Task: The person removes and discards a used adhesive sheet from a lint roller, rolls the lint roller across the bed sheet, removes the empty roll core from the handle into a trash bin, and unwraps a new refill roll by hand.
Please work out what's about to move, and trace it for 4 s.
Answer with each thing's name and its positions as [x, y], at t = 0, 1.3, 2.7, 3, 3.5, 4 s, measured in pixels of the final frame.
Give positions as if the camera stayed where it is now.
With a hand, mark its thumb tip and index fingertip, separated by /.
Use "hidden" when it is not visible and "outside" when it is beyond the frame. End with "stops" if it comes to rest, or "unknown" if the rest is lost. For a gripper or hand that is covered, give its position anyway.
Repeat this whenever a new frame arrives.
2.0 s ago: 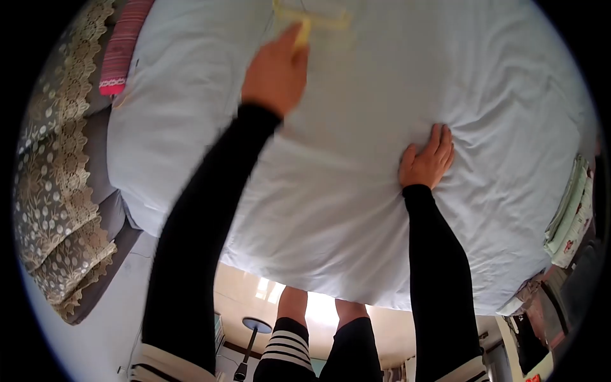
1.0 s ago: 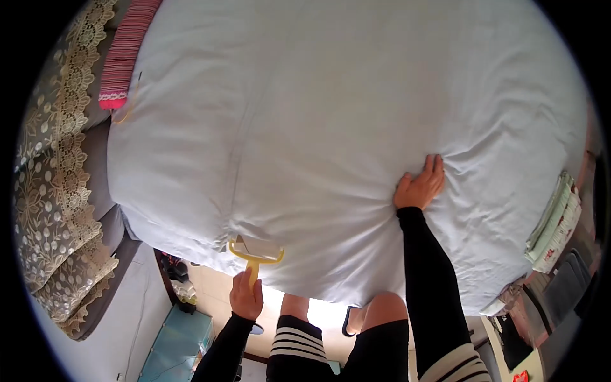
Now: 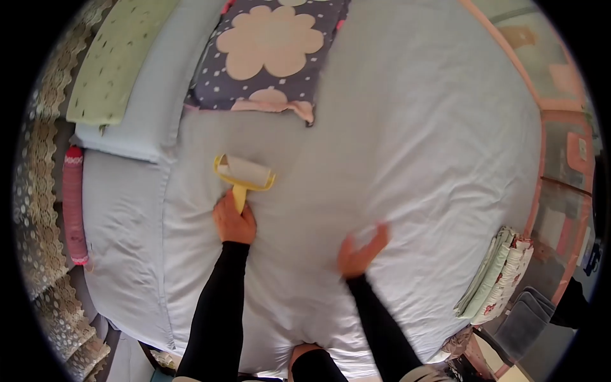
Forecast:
yellow lint roller: [242, 184] [446, 27] outside [405, 25] [395, 81] [375, 30]
left hand: [244, 205]/[230, 190] [436, 38]/[441, 25] [404, 12]/outside [421, 0]/outside [396, 113]/[394, 89] [374, 58]/[371, 39]
right hand: [347, 235]/[374, 221] [429, 139]/[450, 132] stops

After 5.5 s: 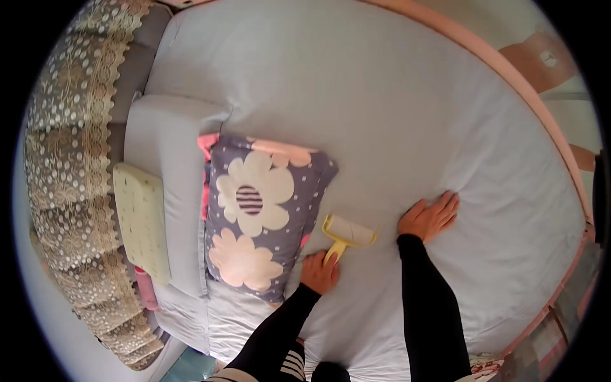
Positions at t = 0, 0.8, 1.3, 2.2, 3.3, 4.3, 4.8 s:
yellow lint roller: [343, 242] [316, 87] [271, 104] [317, 143] [383, 188] [393, 189] [531, 291]
left hand: [335, 264]/[335, 252] [304, 121]/[302, 92] [258, 136]/[254, 112] [346, 172]/[315, 154] [377, 224]/[373, 203] [379, 227]/[374, 207] [526, 284]/[533, 285]
right hand: [425, 200]/[451, 192] [424, 201]/[452, 191] [425, 200]/[452, 191] [424, 202]/[452, 191] [424, 203]/[450, 194] [477, 294]/[487, 303] [476, 292]/[487, 302]

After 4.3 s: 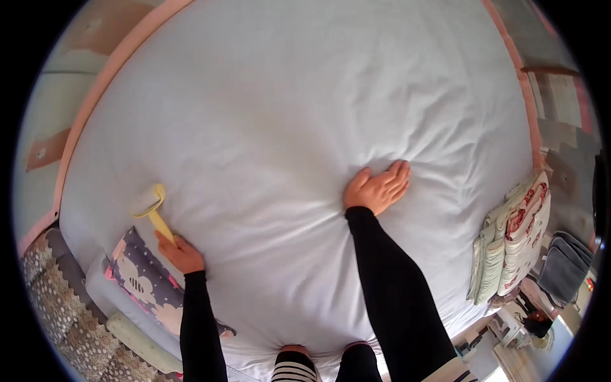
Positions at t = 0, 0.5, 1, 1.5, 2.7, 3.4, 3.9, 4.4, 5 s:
yellow lint roller: [153, 210] [432, 77] [213, 151] [239, 6] [351, 119] [294, 169] [285, 171] [268, 173] [418, 94]
left hand: [176, 237]/[156, 232] [407, 82]/[423, 70] [175, 192]/[187, 161] [235, 28]/[229, 13] [309, 162]/[325, 133] [279, 205]/[271, 186] [276, 204]/[265, 187] [274, 202]/[258, 186] [413, 122]/[409, 97]
right hand: [370, 169]/[401, 162] [367, 169]/[401, 161] [370, 169]/[402, 160] [369, 168]/[401, 160] [367, 168]/[398, 160] [369, 168]/[399, 160] [371, 173]/[398, 161] [480, 174]/[498, 171] [480, 177]/[497, 171]

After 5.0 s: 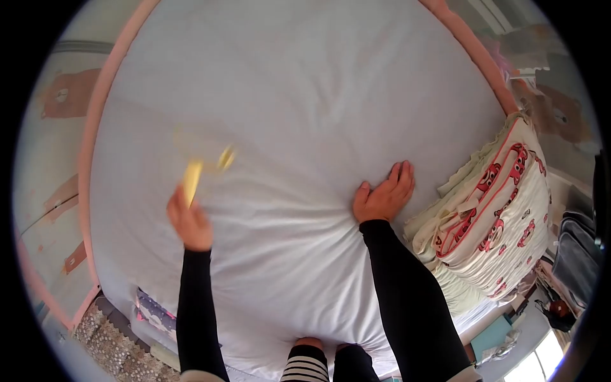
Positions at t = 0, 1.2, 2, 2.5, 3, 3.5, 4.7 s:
yellow lint roller: [198, 162] [154, 186] [195, 55] [250, 50] [265, 66] [228, 103] [273, 107]
left hand: [195, 199]/[179, 184] [145, 222]/[137, 205] [161, 90]/[169, 66] [210, 94]/[214, 64] [223, 102]/[236, 74] [201, 150]/[201, 119] [257, 158]/[255, 125]

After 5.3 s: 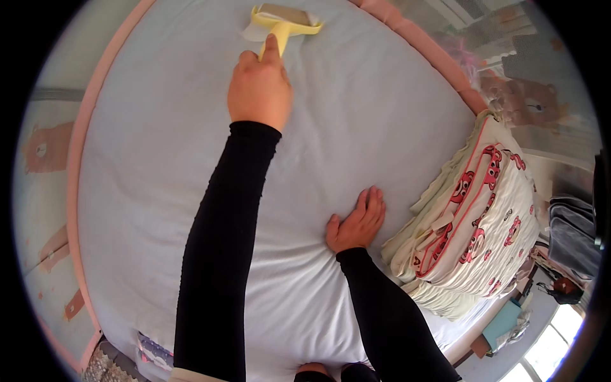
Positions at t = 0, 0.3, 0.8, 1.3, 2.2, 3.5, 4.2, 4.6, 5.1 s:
yellow lint roller: [284, 28] [385, 68] [389, 111] [317, 134] [300, 174] [260, 268] [256, 295] [250, 292] [246, 294]
left hand: [280, 67]/[272, 40] [360, 113]/[368, 82] [362, 161]/[369, 132] [298, 188]/[294, 162] [284, 225]/[285, 197] [261, 296]/[246, 288] [263, 312]/[245, 308] [262, 312]/[243, 307] [259, 310]/[242, 310]
right hand: [338, 213]/[367, 189] [337, 213]/[366, 190] [336, 213]/[365, 192] [337, 214]/[366, 191] [337, 213]/[366, 191] [336, 214]/[364, 191] [333, 213]/[359, 196] [342, 281]/[354, 264] [390, 325]/[410, 313]

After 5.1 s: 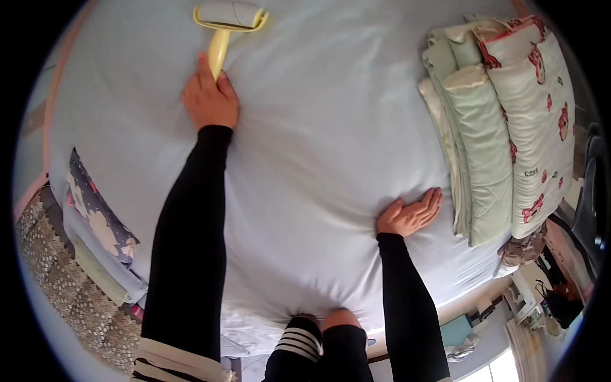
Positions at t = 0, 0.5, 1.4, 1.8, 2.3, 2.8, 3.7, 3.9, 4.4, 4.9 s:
yellow lint roller: [224, 29] [259, 135] [240, 222] [324, 288] [344, 354] outside outside outside outside outside
left hand: [223, 74]/[203, 53] [287, 179]/[256, 159] [270, 239]/[246, 225] [343, 308]/[327, 299] [353, 362]/[343, 356] outside outside outside outside [498, 381]/[499, 380]
right hand: [403, 195]/[434, 188] [400, 197]/[434, 190] [400, 199]/[429, 192] [398, 197]/[429, 192] [421, 295]/[431, 280] outside outside outside outside outside

